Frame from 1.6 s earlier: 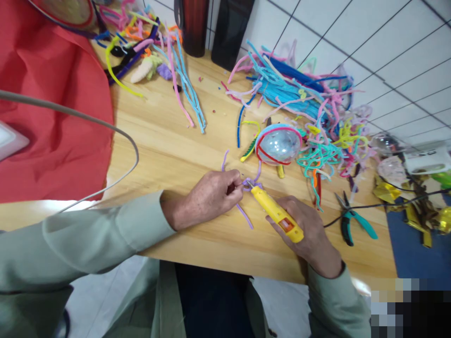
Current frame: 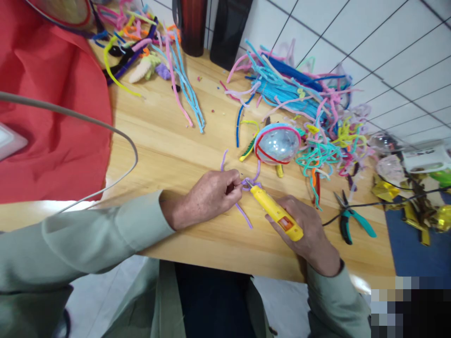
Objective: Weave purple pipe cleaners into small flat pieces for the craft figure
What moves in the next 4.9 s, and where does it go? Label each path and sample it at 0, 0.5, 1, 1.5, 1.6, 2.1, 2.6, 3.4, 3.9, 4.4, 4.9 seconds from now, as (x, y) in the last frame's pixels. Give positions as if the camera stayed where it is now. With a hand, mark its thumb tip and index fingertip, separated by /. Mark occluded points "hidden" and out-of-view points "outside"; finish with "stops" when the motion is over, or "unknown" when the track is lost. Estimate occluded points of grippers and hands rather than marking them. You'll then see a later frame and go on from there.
yellow hot glue gun: (278, 214) (278, 214) (282, 214) (277, 215) (279, 216) (277, 213) (276, 213) (298, 218) outside (404, 229) (383, 212)
purple pipe cleaner weave: (247, 184) (247, 184) (248, 186) (247, 184) (247, 185) (247, 184) (247, 184) (253, 188) (254, 190) (256, 195) (258, 194)
right hand: (271, 213)/(274, 216) (271, 213)/(275, 216) (272, 212)/(276, 215) (270, 214)/(273, 216) (270, 214)/(274, 216) (269, 213)/(273, 214) (269, 214)/(272, 213) (276, 210)/(280, 210) (388, 231)/(393, 232) (379, 228)/(381, 222) (374, 216)/(375, 207)

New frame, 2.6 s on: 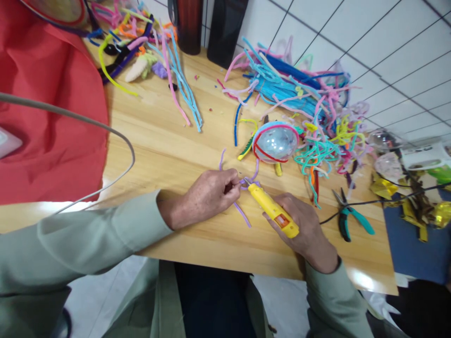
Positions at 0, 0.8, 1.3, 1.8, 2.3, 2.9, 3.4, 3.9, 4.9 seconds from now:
yellow hot glue gun: (274, 211) (295, 215) outside (400, 224) (380, 208) stops
purple pipe cleaner weave: (245, 183) (251, 186) (252, 189) (254, 194) (256, 193) (257, 193) (254, 192) (254, 191) (251, 198)
left hand: (235, 186)/(231, 194) (237, 186)/(231, 193) (237, 189)/(231, 193) (239, 193)/(232, 196) (242, 193)/(233, 196) (242, 193)/(234, 196) (245, 193)/(236, 193) (247, 196)/(237, 196) (254, 207)/(234, 208)
right hand: (268, 212)/(270, 212) (274, 208)/(278, 208) (386, 228)/(391, 229) (377, 225)/(379, 219) (372, 214)/(373, 205) (380, 219)/(380, 203) (304, 212)/(296, 200) (273, 183)/(270, 189) (251, 196)/(253, 195)

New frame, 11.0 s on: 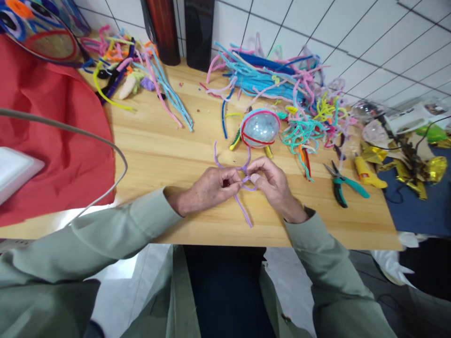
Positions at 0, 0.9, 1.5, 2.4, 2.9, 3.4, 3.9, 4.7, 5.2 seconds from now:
left hand: (242, 186)/(233, 192) (244, 184)/(232, 190) (241, 175)/(233, 180) (246, 180)/(233, 185) (247, 182)/(232, 187) (240, 168)/(231, 175) (241, 176)/(233, 179) stops
right hand: (248, 175)/(248, 173) (248, 173)/(246, 174) (251, 170)/(247, 172) (249, 170)/(248, 175) (247, 172)/(247, 176) (243, 182)/(240, 180) stops

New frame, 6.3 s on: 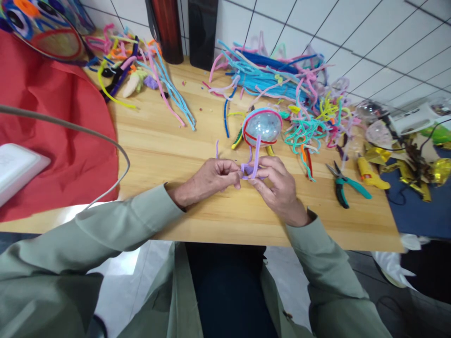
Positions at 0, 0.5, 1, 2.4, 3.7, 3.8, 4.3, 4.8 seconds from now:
left hand: (245, 179)/(236, 186) (241, 185)/(236, 191) (239, 184)/(235, 192) (242, 187)/(239, 194) (248, 188)/(239, 190) (248, 186)/(237, 189) (251, 185)/(240, 186) (253, 182)/(237, 187)
right hand: (250, 178)/(248, 180) (248, 179)/(250, 178) (248, 173)/(254, 177) (245, 174)/(253, 176) (245, 172)/(250, 172) (250, 170)/(253, 167) (249, 178)/(245, 174) (250, 178)/(246, 173)

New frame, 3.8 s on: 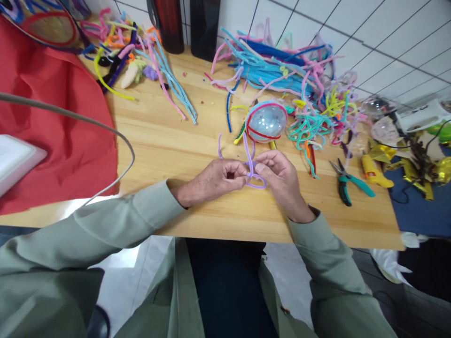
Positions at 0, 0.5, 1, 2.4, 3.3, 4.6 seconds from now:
left hand: (252, 182)/(239, 185) (254, 181)/(243, 183) (257, 178)/(240, 183) (250, 179)/(254, 173) (251, 176)/(255, 172) (255, 174)/(249, 171)
right hand: (253, 165)/(257, 163) (252, 174)/(248, 170) (253, 174)/(249, 169) (254, 174)/(256, 175) (250, 173)/(253, 175) (250, 172)/(253, 172)

